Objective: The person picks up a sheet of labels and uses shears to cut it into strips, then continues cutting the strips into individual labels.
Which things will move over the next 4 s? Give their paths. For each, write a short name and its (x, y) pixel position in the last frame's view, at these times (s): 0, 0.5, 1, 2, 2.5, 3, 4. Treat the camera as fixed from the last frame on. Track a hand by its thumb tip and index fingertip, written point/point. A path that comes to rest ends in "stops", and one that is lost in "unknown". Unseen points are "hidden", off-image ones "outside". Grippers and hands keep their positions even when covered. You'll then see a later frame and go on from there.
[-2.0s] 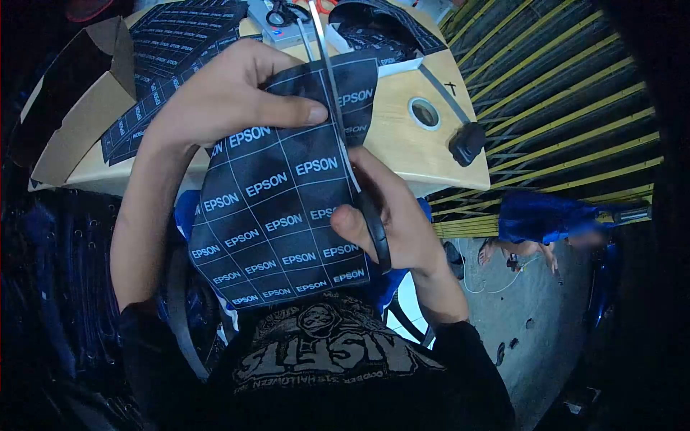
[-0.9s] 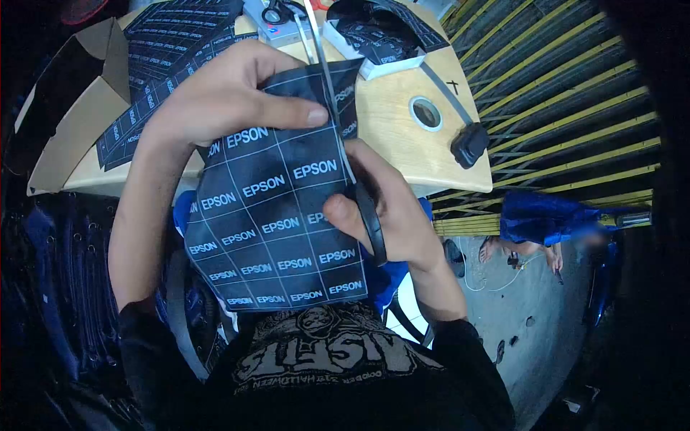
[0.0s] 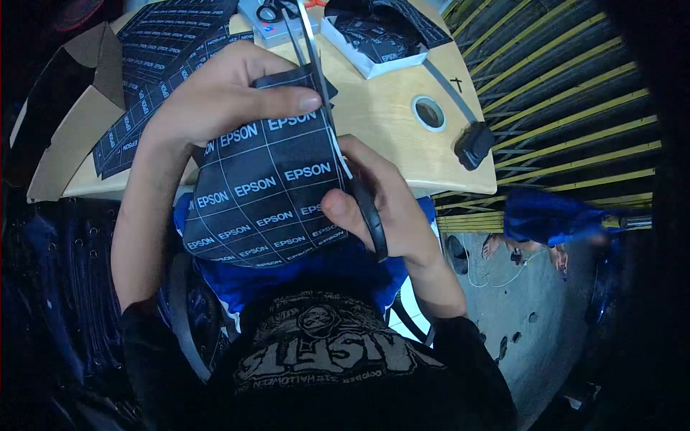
large black-handled shears: (343, 166) (339, 168) (328, 176) (330, 199) (324, 201) stops
black EPSON label sheet: (267, 180) (280, 177) (272, 205) (283, 215) (283, 222) (284, 213) (277, 215)
left hand: (313, 108)/(308, 110) (289, 108)/(311, 30) (263, 142)/(309, 67) (268, 134)/(260, 103) (268, 147)/(254, 113) (276, 138)/(267, 108) (267, 147)/(257, 117)
right hand: (315, 205)/(312, 156) (342, 235)/(307, 169) (344, 275)/(314, 213) (326, 327)/(303, 212) (324, 338)/(303, 226) (325, 330)/(303, 209) (315, 324)/(296, 215)

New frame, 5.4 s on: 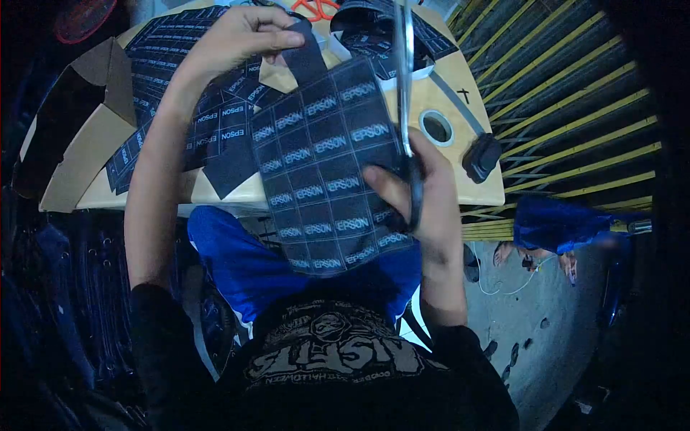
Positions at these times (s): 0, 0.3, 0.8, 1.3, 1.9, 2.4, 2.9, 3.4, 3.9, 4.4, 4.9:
large black-handled shears: (408, 145) (504, 175) (529, 161) (411, 140) (437, 158) (395, 303) (370, 269) (368, 263) stops
black EPSON label sheet: (329, 164) (420, 203) (438, 191) (345, 177) (327, 164) (329, 172) (329, 172) (331, 178) stops
narrow black label strip: (306, 59) (305, 123) (290, 101) stops
left hand: (293, 45)/(291, 40) (289, 53)/(284, 43) (348, 228)/(356, 233) (289, 224)/(296, 212) (355, 224)/(362, 224) (357, 222)/(359, 231) (355, 226)/(356, 232) (357, 228)/(359, 235) (355, 228)/(357, 238) (356, 229)/(357, 235) (357, 232)/(357, 241)
right hand: (367, 172)/(377, 132) (461, 209)/(464, 168) (480, 172)/(475, 127) (392, 168)/(404, 142) (399, 189)/(423, 168) (385, 341)/(386, 315) (357, 310)/(360, 282) (353, 305)/(358, 272) (349, 306)/(355, 270) stops

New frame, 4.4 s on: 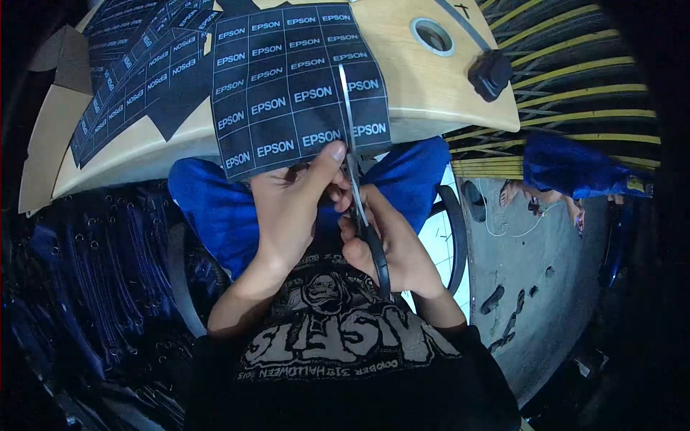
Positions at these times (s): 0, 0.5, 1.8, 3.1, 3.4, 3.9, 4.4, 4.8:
large black-handled shears: (356, 192) (355, 188) (353, 186) (349, 186) (347, 185) stops
black EPSON label sheet: (295, 87) (295, 88) (291, 95) (286, 101) (284, 105) (280, 111) (280, 112) (282, 117)
left hand: (335, 148)/(339, 156) (337, 151)/(339, 165) (335, 161)/(334, 172) (333, 172)/(330, 174) (332, 176)/(329, 170) (329, 181)/(324, 170) (325, 189)/(321, 173) (327, 192)/(323, 175)
right hand: (336, 251)/(341, 200) (332, 250)/(343, 206) (332, 244)/(341, 203) (324, 240)/(336, 204) (323, 239)/(336, 200) (321, 239)/(332, 201) (316, 237)/(328, 203) (317, 235)/(325, 198)

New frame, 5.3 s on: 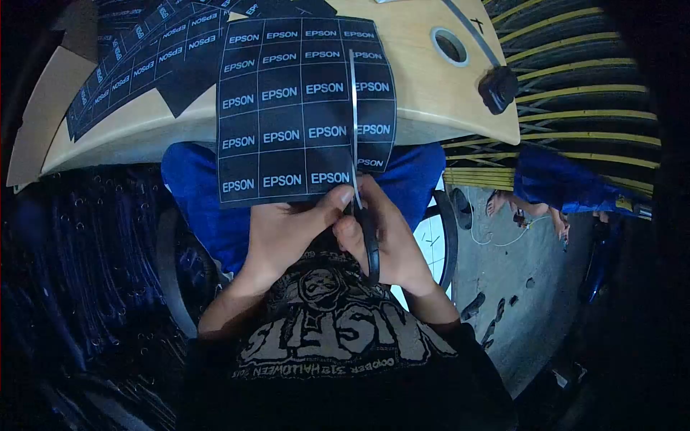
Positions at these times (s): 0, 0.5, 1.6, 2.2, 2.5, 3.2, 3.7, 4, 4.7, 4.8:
large black-handled shears: (357, 180) (354, 179) (356, 177) (351, 172) (350, 172) (344, 170) (353, 155) (351, 155) (342, 158) (342, 158)
black EPSON label sheet: (304, 109) (298, 114) (301, 122) (292, 129) (289, 132) (281, 139) (294, 125) (293, 128) (279, 137) (278, 137)
left hand: (344, 192)/(339, 173) (341, 202)/(334, 178) (339, 225)/(334, 188) (333, 226)/(331, 185) (336, 221)/(331, 191) (333, 229)/(329, 193) (319, 241)/(319, 218) (310, 205)/(309, 196) (307, 214)/(300, 188) (308, 214)/(299, 188)
right hand: (328, 226)/(335, 193) (329, 226)/(334, 193) (328, 222)/(334, 186) (325, 215)/(331, 189) (321, 214)/(330, 187) (318, 208)/(327, 184) (327, 192)/(331, 168) (324, 192)/(331, 168) (314, 197)/(327, 178) (314, 197)/(327, 177)

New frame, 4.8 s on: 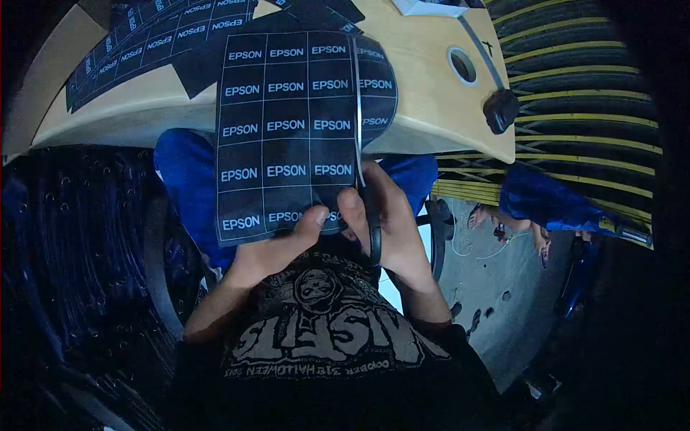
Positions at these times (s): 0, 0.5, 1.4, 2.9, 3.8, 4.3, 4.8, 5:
large black-handled shears: (361, 162) (359, 159) (353, 152) (358, 144) (363, 134) (360, 129) (362, 125) (357, 124)
black EPSON label sheet: (299, 134) (296, 139) (288, 140) (290, 144) (292, 140) (290, 141) (291, 144) (284, 146)
left hand: (321, 214)/(315, 187) (324, 225)/(316, 188) (321, 232)/(314, 187) (319, 251)/(316, 206) (320, 258)/(321, 214) (320, 256)/(317, 211) (320, 263)/(320, 210) (320, 260)/(323, 218)
right hand: (334, 198)/(341, 179) (334, 196)/(339, 172) (327, 190)/(332, 167) (327, 183)/(334, 156) (332, 166)/(340, 146) (331, 159)/(339, 143) (330, 159)/(340, 136) (326, 159)/(337, 135)

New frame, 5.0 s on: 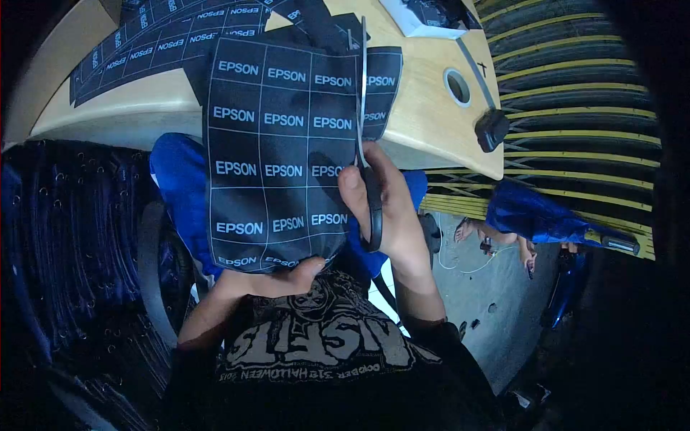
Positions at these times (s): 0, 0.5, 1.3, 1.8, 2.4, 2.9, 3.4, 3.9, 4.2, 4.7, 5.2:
large black-handled shears: (361, 142) (361, 140) (422, 117) (435, 141) (431, 149) (432, 145) (433, 146) (428, 139) (428, 128) (420, 117) (410, 102)
black EPSON label sheet: (288, 158) (285, 167) (361, 121) (370, 125) (365, 125) (362, 122) (357, 130) (349, 120) (344, 111) (343, 105) (331, 88)
left hand: (319, 269)/(322, 230) (318, 282)/(315, 264) (381, 45)/outside (416, 74)/(405, 58) (432, 68)/(414, 55) (432, 63)/(419, 47) (429, 70)/(418, 50) (422, 69)/(413, 51) (415, 66)/(406, 48) (411, 62)/(407, 49) (396, 58)/(397, 48)
right hand: (333, 174)/(340, 151) (331, 167)/(337, 151) (398, 167)/(386, 124) (412, 216)/(399, 142) (408, 212)/(398, 156) (406, 220)/(400, 157) (404, 229)/(396, 155) (395, 215)/(391, 140) (404, 202)/(389, 129) (394, 187)/(385, 127) (389, 160)/(375, 115)

